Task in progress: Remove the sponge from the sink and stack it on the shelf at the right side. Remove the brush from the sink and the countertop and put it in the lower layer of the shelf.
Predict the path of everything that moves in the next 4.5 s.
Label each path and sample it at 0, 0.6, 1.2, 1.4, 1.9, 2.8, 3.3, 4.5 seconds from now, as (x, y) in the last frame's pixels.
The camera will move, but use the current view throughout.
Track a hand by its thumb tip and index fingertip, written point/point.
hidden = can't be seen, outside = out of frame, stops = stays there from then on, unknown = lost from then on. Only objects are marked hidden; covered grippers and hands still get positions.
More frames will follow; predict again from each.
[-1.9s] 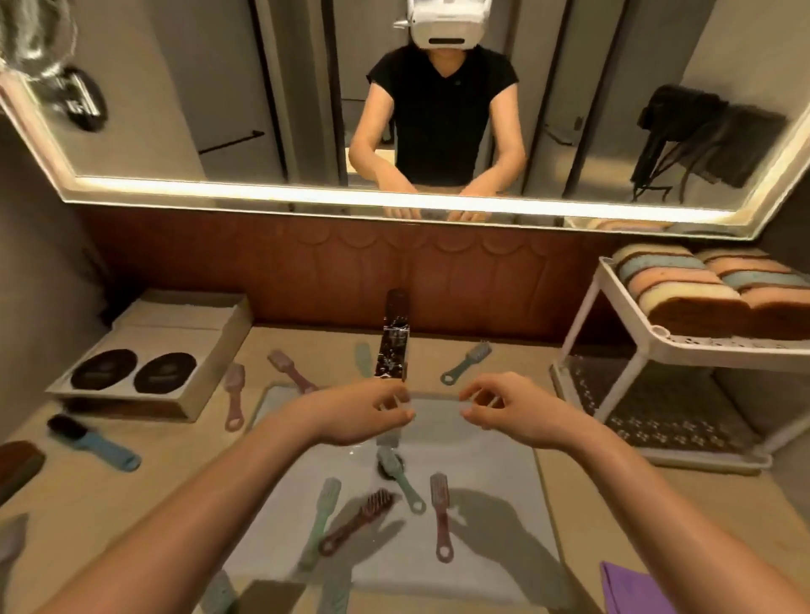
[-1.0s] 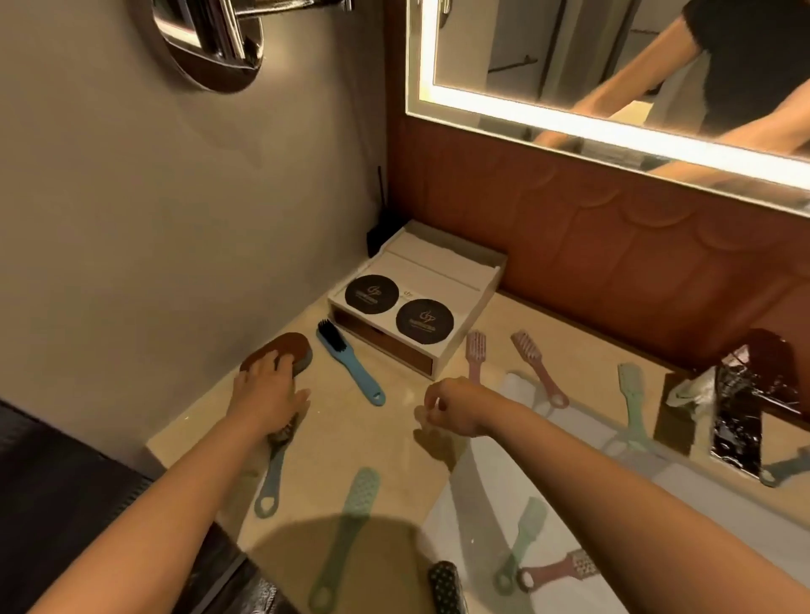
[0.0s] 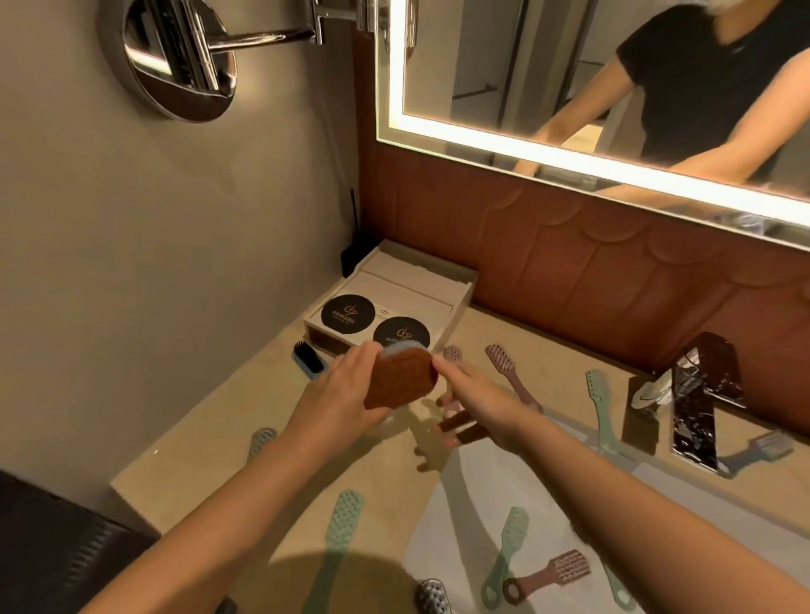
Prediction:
blue and brown oval sponge: (399, 375) (535, 421) (718, 473) (788, 500) outside outside outside outside
left hand: (401, 403)/(387, 350) (556, 430)/(531, 380) (794, 452)/(713, 440) outside outside outside outside outside
right hand: (432, 355)/(428, 373) (560, 386)/(546, 402) (764, 430)/(757, 465) outside outside outside outside outside

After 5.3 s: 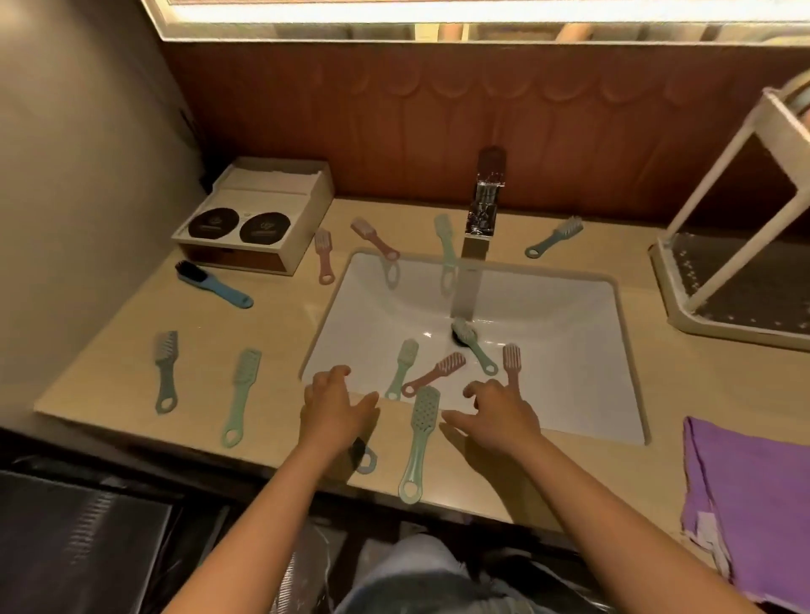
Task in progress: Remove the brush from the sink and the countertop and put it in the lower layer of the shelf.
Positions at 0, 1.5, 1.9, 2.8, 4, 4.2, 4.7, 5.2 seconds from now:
gray-blue brush: (359, 451) (456, 311) (550, 324) (627, 334) (802, 312) (803, 312) (725, 305) (742, 307)
mint green brush: (419, 443) (557, 339) (700, 361) (704, 332) (723, 321) stops
left hand: (375, 390)/(350, 368) (455, 289)/(442, 274) (549, 286)/(549, 291) (618, 306)/(624, 310) (753, 270)/(718, 253) (762, 264)/(753, 244) (755, 254)/(744, 253) (741, 267)/(739, 250)
right hand: (440, 406)/(461, 391) (562, 296)/(550, 285) (715, 319)/(705, 312) (721, 315)/(714, 316) (781, 294)/(772, 289) (786, 293)/(785, 290) (718, 294)/(711, 292) (728, 302)/(719, 296)

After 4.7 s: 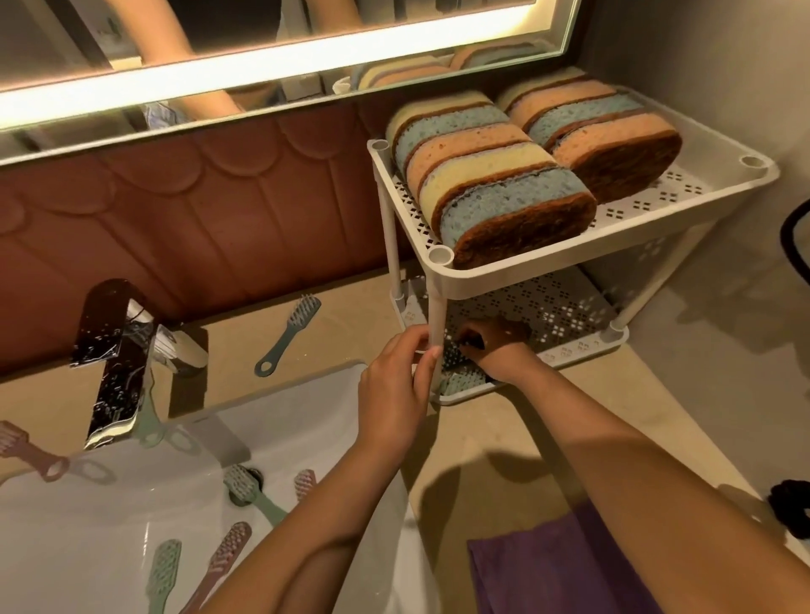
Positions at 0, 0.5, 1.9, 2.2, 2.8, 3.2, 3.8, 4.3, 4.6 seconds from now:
dusty pink brush: (216, 567) (216, 567) (216, 567) (230, 571) (196, 578) (205, 606) (329, 534) (383, 445) (382, 442)
dusty pink brush: (305, 486) (305, 486) (305, 486) (303, 504) (254, 531) (309, 544) (415, 473) (492, 338) (444, 330)
left hand: (441, 341)/(438, 333) (437, 357)/(433, 330) (221, 553)/(205, 542) (227, 552)/(209, 543) (191, 534)/(203, 526) (213, 540)/(213, 540) (331, 463)/(348, 467) (355, 365)/(378, 370) (357, 367)/(378, 372)
right hand: (460, 346)/(456, 341) (466, 362)/(460, 352) (291, 527)/(305, 493) (299, 514)/(306, 501) (236, 564)/(220, 555) (287, 573)/(273, 543) (379, 495)/(380, 454) (478, 347)/(483, 334) (451, 321)/(456, 312)

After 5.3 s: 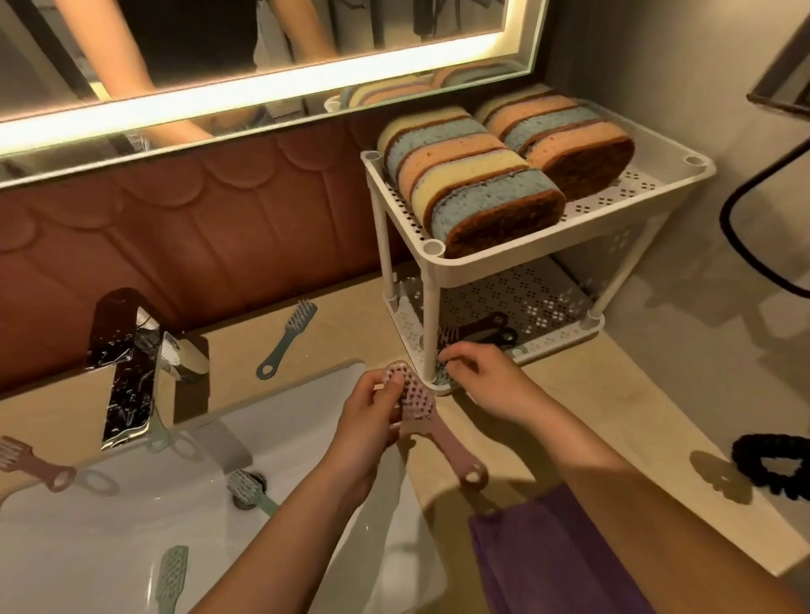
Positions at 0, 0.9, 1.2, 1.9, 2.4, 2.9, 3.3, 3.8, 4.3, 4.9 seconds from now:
dusty pink brush: (434, 424) (482, 324) (448, 307) (443, 314) (438, 320) stops
mint green brush: (257, 495) (257, 495) (257, 495) (257, 495) (257, 495) (257, 495) (258, 500) (266, 507) (270, 539) (266, 515)
mint green brush: (170, 584) (170, 584) (170, 584) (170, 584) (170, 584) (170, 584) (167, 598) (182, 589) (181, 596) (166, 578)
left hand: (402, 371)/(413, 374) (440, 341)/(432, 335) (438, 339)/(430, 343) (439, 339)/(431, 331) (372, 457)/(372, 452) (202, 572)/(185, 585) (173, 579)/(146, 580) (179, 576)/(161, 576) (180, 592)/(153, 582) (177, 551)/(170, 542)
right hand: (447, 362)/(434, 358) (484, 321)/(485, 305) (441, 302)/(448, 288) (455, 335)/(452, 334) (388, 443)/(380, 442) (268, 489)/(275, 475) (264, 507)/(274, 502) (281, 513)/(283, 506) (285, 544)/(284, 548) (299, 510)/(284, 523)

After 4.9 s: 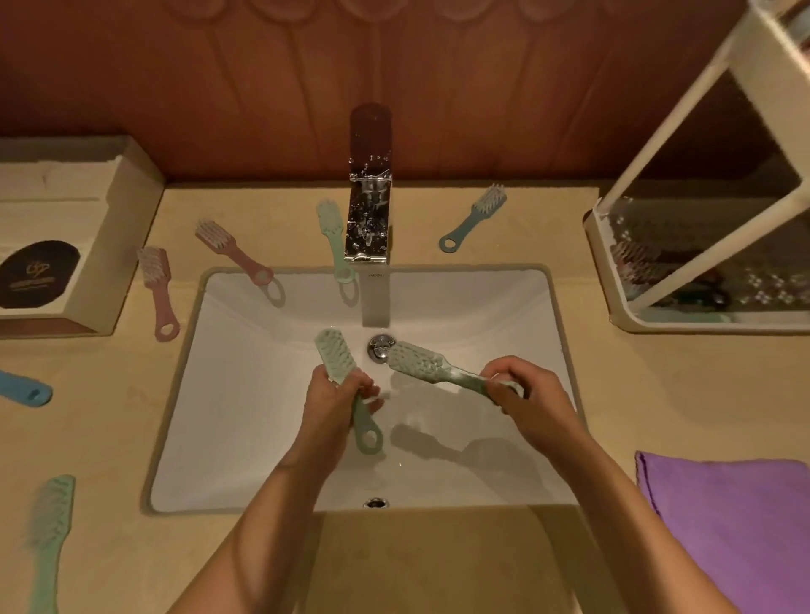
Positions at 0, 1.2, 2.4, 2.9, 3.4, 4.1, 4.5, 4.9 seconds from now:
mint green brush: (453, 373) (720, 373) (716, 267) (659, 248) (619, 235) (660, 240) stops
mint green brush: (349, 390) (612, 366) (599, 312) (568, 290) (597, 293) (754, 325) (805, 318) (741, 309)
left hand: (364, 372)/(358, 363) (671, 324)/(654, 317) (633, 258)/(638, 276) (575, 243)/(590, 248) (595, 249)/(607, 255) (769, 291)/(728, 301) (727, 251)/(707, 258) (706, 254)/(693, 268)
right hand: (490, 382)/(481, 386) (752, 347)/(735, 301) (722, 274)/(717, 266) unknown

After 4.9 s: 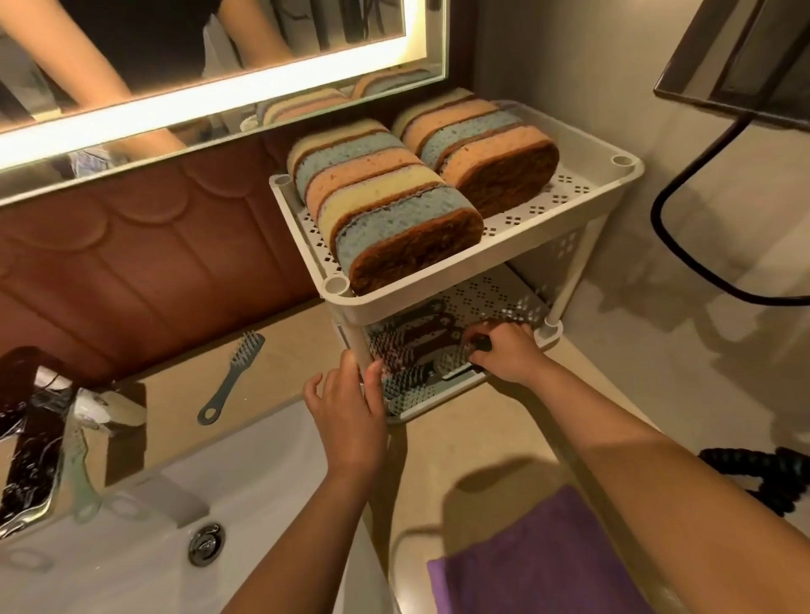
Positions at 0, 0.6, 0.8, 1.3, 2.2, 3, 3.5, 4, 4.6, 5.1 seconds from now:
mint green brush: (478, 357) (481, 366) (495, 361) (495, 361) (495, 361) (495, 361) (495, 361) (495, 361) (495, 361) hidden
mint green brush: (80, 475) (80, 475) (80, 475) (80, 475) (80, 475) (17, 555) outside (110, 582) (224, 484) (280, 418)
gray-blue brush: (230, 379) (230, 379) (230, 379) (230, 379) (230, 379) (190, 440) (153, 568) (258, 595) (351, 512) (448, 379)
left hand: (367, 359)/(372, 370) (375, 356)/(372, 352) (388, 378)/(373, 353) (214, 540)/(219, 542) (53, 528)/(58, 542) (5, 579)/outside outside outside (265, 534)/(263, 530) (285, 435)/(302, 442)
right hand: (468, 351)/(459, 339) (476, 363)/(465, 350) (458, 394)/(444, 385) (272, 505)/(260, 493) (204, 431)/(204, 413) (172, 474)/(159, 470) (173, 606)/outside (305, 581)/outside (283, 555)/(282, 504) (429, 389)/(425, 374)

